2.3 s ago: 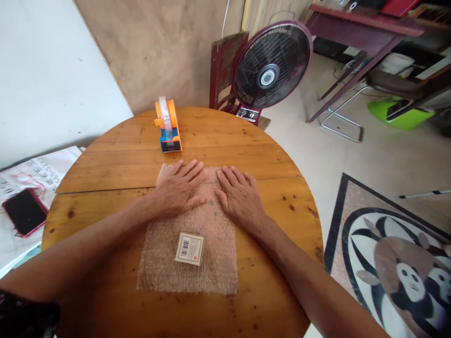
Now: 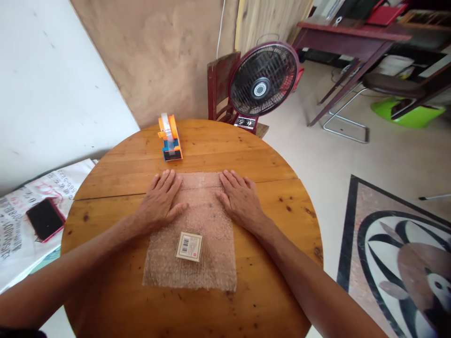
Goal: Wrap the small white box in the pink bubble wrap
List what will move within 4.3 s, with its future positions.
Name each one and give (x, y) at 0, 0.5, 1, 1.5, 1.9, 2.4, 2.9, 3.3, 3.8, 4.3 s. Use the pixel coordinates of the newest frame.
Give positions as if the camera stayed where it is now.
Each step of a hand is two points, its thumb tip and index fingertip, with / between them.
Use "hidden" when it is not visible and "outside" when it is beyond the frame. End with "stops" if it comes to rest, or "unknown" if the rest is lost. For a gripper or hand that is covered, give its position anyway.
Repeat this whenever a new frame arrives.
pink bubble wrap sheet: (193, 231) (190, 230) (176, 243) (180, 261) (181, 261) (184, 263) (202, 279) (210, 278) (206, 274) (200, 271)
left hand: (185, 201)/(182, 179) (171, 183)/(166, 166) (162, 195)/(164, 194) (141, 250)/(156, 250) (135, 274)/(153, 258) (187, 293)/(201, 268) (184, 288)/(199, 278) (188, 290)/(197, 279) (186, 286)/(195, 276) (182, 284)/(193, 278)
right hand: (217, 189)/(220, 175) (220, 182)/(219, 160) (223, 197)/(228, 197) (233, 253)/(224, 259) (231, 262)/(219, 267) (237, 290)/(223, 280) outside (365, 330)/(349, 281) (348, 304)/(322, 272) (339, 297)/(318, 279)

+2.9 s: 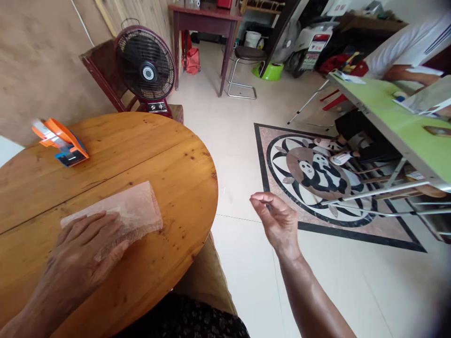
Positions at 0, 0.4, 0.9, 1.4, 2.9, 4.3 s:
left hand: (119, 241)/(124, 226) (120, 239)/(124, 228) (119, 238)/(124, 228) (116, 239)/(120, 229) (88, 250)/(101, 233) (111, 220)/(117, 222)
right hand: (253, 199)/(252, 197) (238, 196)/(235, 179) (227, 188)/(219, 182) (224, 188)/(221, 187) (199, 176)/(209, 176) (106, 218)/(112, 220)

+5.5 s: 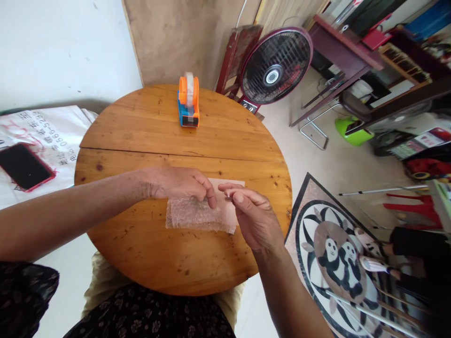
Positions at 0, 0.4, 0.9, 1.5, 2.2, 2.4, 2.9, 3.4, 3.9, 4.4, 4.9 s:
strip of clear tape: hidden hidden (220, 201) (212, 235) (209, 224) stops
right hand: (233, 193)/(230, 192) (227, 204)/(224, 201) (225, 209)/(221, 205) (213, 229)/(207, 219) (208, 230)/(203, 219) (207, 230)/(201, 223) stops

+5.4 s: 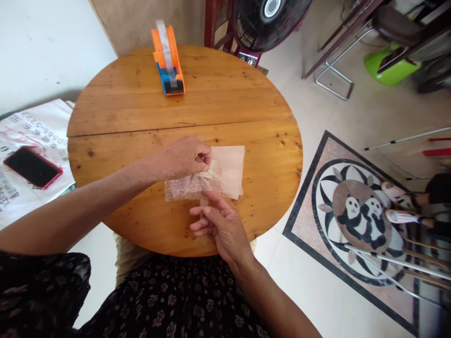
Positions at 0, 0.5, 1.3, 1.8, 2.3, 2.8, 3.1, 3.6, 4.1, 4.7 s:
pink bubble wrap sheet: (205, 173) (203, 173) (202, 174) (203, 175) (205, 174) (204, 174) (204, 173) (204, 174) (207, 163) (206, 160)
strip of clear tape: (204, 202) (203, 212) (206, 216) hidden hidden hidden hidden hidden hidden hidden
left hand: (202, 165)/(204, 167) (204, 165)/(204, 167) (204, 166)/(203, 168) (203, 165)/(204, 168) (204, 165)/(204, 166) (201, 168)/(207, 164) (184, 178)/(192, 161) (179, 190)/(183, 182) (182, 117)/(185, 120) (192, 91)/(195, 95)
right hand: (202, 205)/(203, 194) (200, 212)/(201, 207) (207, 220)/(207, 210) (239, 215)/(235, 212) (213, 169)/(211, 166) (214, 170)/(212, 166) (224, 170)/(217, 162) (229, 187)/(221, 178) (241, 122)/(233, 125) (230, 108)/(226, 112)

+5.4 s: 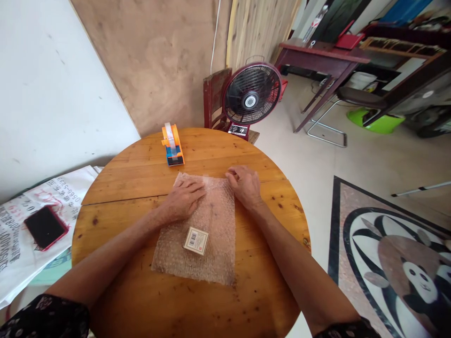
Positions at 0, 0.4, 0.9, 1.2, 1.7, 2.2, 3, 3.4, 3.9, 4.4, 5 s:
pink bubble wrap sheet: (198, 228) (196, 226) (196, 219) (195, 225) (195, 227) (195, 225) (195, 230) (197, 225) (197, 234) (199, 233) (201, 211)
small white box with barcode: (196, 241) (196, 241) (196, 239) (202, 219) (202, 211) (201, 210) (201, 211) (201, 219) (200, 220) (199, 220) (202, 221)
left hand: (196, 199)/(207, 195) (195, 198)/(206, 195) (194, 198)/(204, 195) (196, 199)/(205, 196) (192, 196)/(204, 192) (187, 195)/(203, 191) (192, 218)/(200, 199) (192, 226)/(198, 209) (192, 225)/(198, 210) (182, 276)/(188, 266) (188, 215)/(191, 217)
right hand: (228, 174)/(227, 173) (217, 204)/(211, 200) (202, 252)/(195, 234) (210, 228)/(200, 215) (205, 221)/(200, 201) (205, 227)/(202, 196) (207, 222)/(199, 202) (206, 231)/(198, 208) (206, 230)/(196, 210) (207, 230)/(198, 210) (218, 233)/(208, 208)

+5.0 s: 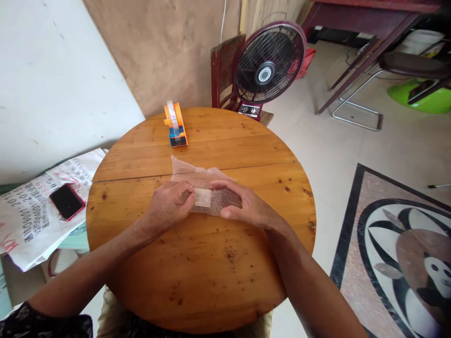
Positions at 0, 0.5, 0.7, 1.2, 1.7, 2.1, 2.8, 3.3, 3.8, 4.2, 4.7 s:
pink bubble wrap sheet: (202, 189) (203, 190) (201, 190) (197, 185) (195, 186) (195, 185) (200, 184) (206, 186) (211, 186) stops
left hand: (189, 193)/(192, 195) (194, 187)/(196, 189) (195, 187)/(196, 190) (178, 193)/(173, 186) (177, 195)/(171, 200) (183, 195)/(178, 198) (198, 193)/(194, 196) (196, 200)/(205, 205) (197, 199)/(203, 202) (197, 200)/(202, 203) (203, 205)/(200, 203)
right hand: (216, 209)/(209, 187) (215, 188)/(218, 194) (217, 189)/(214, 186) (202, 203)/(199, 195) (200, 202)/(194, 195) (200, 204)/(195, 197) (201, 202)/(195, 174) (214, 196)/(204, 176) (208, 175)/(199, 170) (201, 174)/(203, 178) (205, 178)/(200, 179)

